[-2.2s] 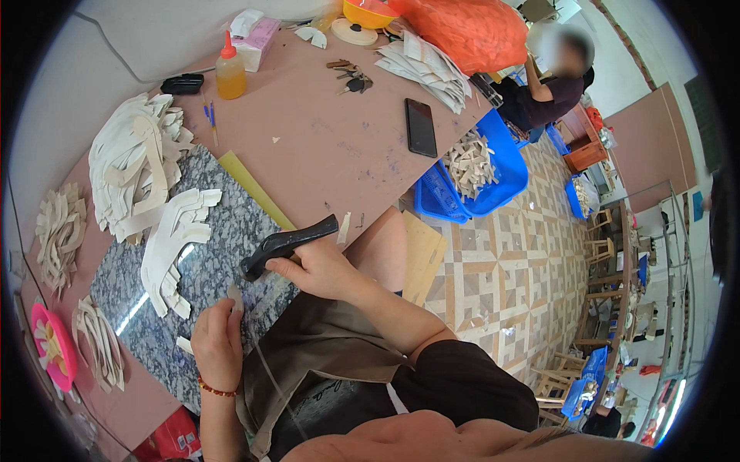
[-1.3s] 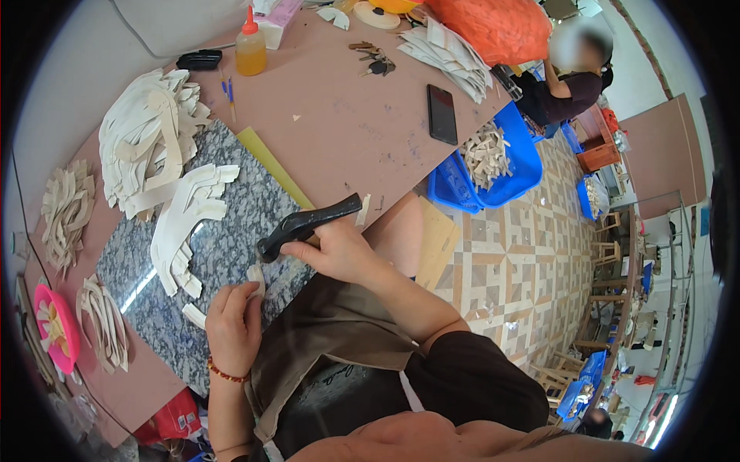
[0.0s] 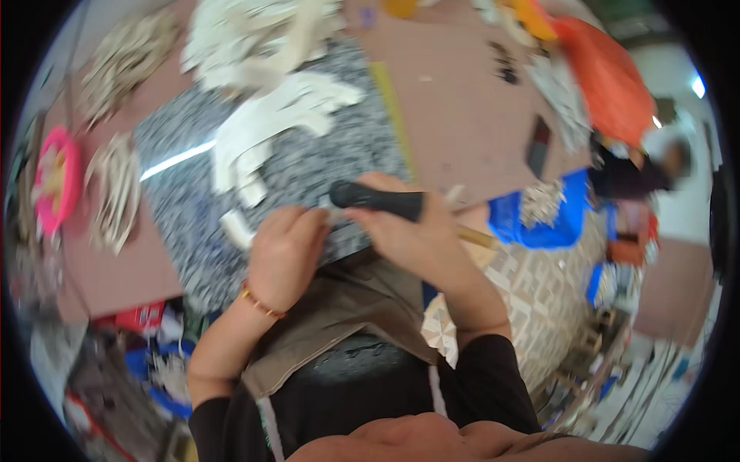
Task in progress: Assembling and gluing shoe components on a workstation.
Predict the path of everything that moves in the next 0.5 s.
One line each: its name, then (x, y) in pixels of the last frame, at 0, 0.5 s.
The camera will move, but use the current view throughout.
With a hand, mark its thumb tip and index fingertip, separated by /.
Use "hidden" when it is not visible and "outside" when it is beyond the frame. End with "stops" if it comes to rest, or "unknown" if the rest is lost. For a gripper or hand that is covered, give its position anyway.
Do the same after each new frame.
black cobbler's hammer with wooden handle: (379, 201) (348, 205)
curved cream shoe strip: (331, 217) (294, 210)
left hand: (319, 232)/(321, 213) (281, 219)/(286, 200)
right hand: (349, 216)/(354, 196) (319, 212)/(339, 191)

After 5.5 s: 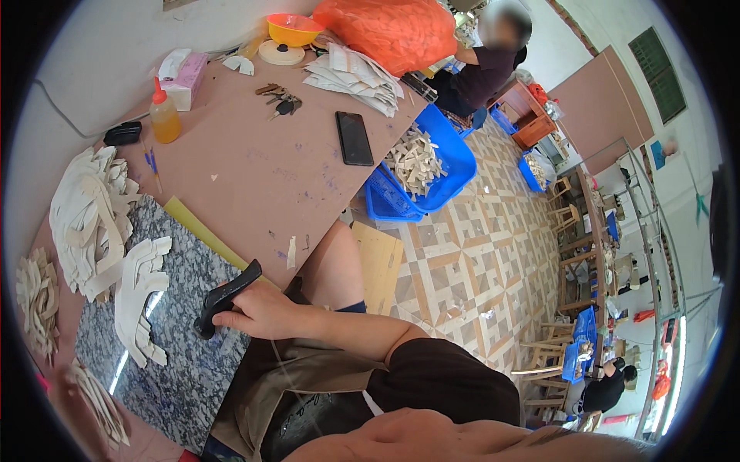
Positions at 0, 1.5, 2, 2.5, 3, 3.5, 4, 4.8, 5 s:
black cobbler's hammer with wooden handle: (228, 293) (242, 259) (242, 258) (241, 257) (243, 257) (246, 255) (249, 254) (246, 260) (245, 261)
curved cream shoe strip: hidden (186, 362) (186, 362) (186, 362) (186, 362) (186, 362) (186, 362) (200, 352) (201, 349)
left hand: (95, 385)/(84, 364) outside outside outside unknown
right hand: (215, 321)/(220, 313) (232, 274)/(236, 287) (233, 273)/(238, 286) (232, 273)/(237, 288) (233, 273)/(238, 288) (237, 271)/(237, 283) (241, 270)/(240, 281) (237, 279)/(238, 289) (236, 280)/(235, 288)

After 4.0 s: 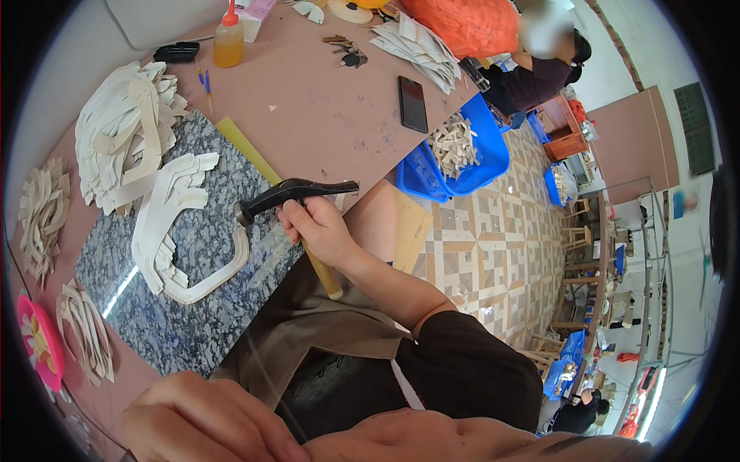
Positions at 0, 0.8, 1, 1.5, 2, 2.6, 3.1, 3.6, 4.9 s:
black cobbler's hammer with wooden handle: (295, 189) (291, 195) (290, 195) (338, 176) (284, 194) (286, 213) (294, 201) (293, 201) (302, 258)
curved cream shoe strip: (216, 280) (217, 284) (219, 281) (260, 258) (258, 237) (262, 257) (268, 252) (267, 242) (251, 285)
left hand: outside (215, 308)/(197, 274) (212, 301)/(202, 275) (244, 279)/(238, 253) (258, 261)/(246, 234) (262, 287)/(255, 257) (266, 283)/(258, 250) (271, 288)/(266, 248) (248, 322)/(245, 294)
right hand: (284, 203)/(278, 215) (278, 211)/(275, 223) (277, 212)/(272, 222) (327, 198)/(324, 204) (264, 224)/(267, 203) (268, 241)/(267, 219) (274, 229)/(273, 207) (271, 230)/(269, 207) (281, 284)/(270, 264)

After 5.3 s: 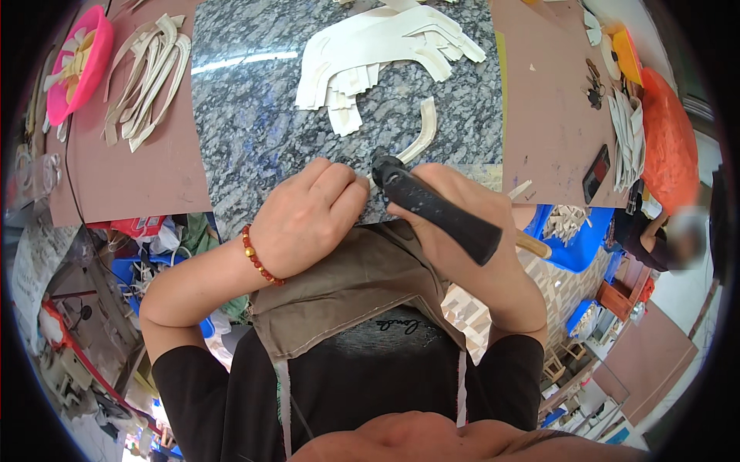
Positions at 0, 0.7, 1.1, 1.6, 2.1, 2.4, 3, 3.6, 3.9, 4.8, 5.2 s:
black cobbler's hammer with wooden handle: (435, 208) (443, 211) (390, 219) (482, 124) (491, 150) (480, 153) (472, 157) (377, 108) (473, 67) (476, 194) (455, 188)
curved cream shoe strip: (405, 156) (406, 166) (392, 167) (386, 163) (150, 53) hidden hidden hidden hidden hidden hidden
curved cream shoe strip: hidden hidden hidden hidden (359, 38) (359, 38) (363, 68) (246, 30) (307, 128) (316, 212) (327, 199)
small fanned stack of white shoe strips: (368, 46) (368, 46) (368, 46) (368, 46) (368, 46) (368, 46) (368, 46) (289, 78) (347, 42) (336, 42) (336, 42)
left hand: (344, 204)/(358, 187) (310, 205)/(320, 194) (304, 193)/(303, 177) (367, 216)/(371, 185) (137, 123)/(138, 98) (315, 64)/(329, 46) (362, 80)/(394, 59) (202, 41)/outside (262, 147)/(309, 94) (357, 173)/(382, 160) (342, 176)/(371, 156)
right hand: (401, 210)/(413, 188) (393, 222)/(405, 201) (364, 217)/(379, 198) (439, 153)/(444, 138) (471, 156)/(472, 151) (456, 156)/(461, 148) (442, 157)/(450, 154) (359, 110)/(373, 89) (428, 76)/(443, 68) (431, 190)/(451, 178) (417, 188)/(435, 170)

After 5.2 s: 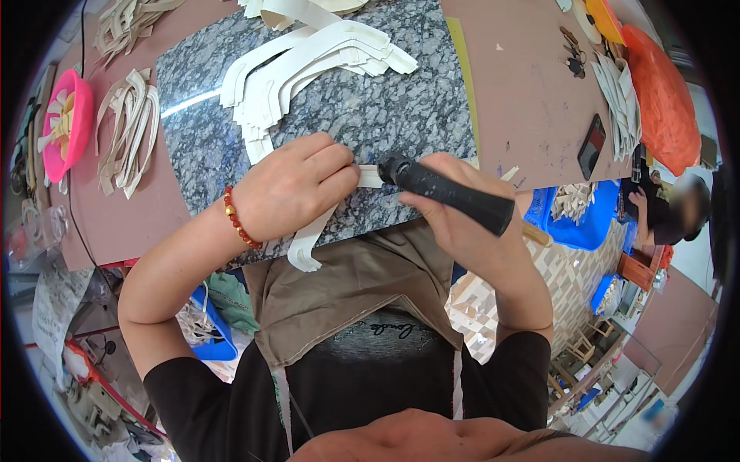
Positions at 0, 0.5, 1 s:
black cobbler's hammer with wooden handle: (445, 191) (428, 190) (413, 191)
left hand: (333, 194)/(358, 171) (327, 195)/(343, 174) (323, 201)/(336, 172)
right hand: (406, 196)/(423, 175) (388, 196)/(405, 176) (378, 197)/(392, 173)

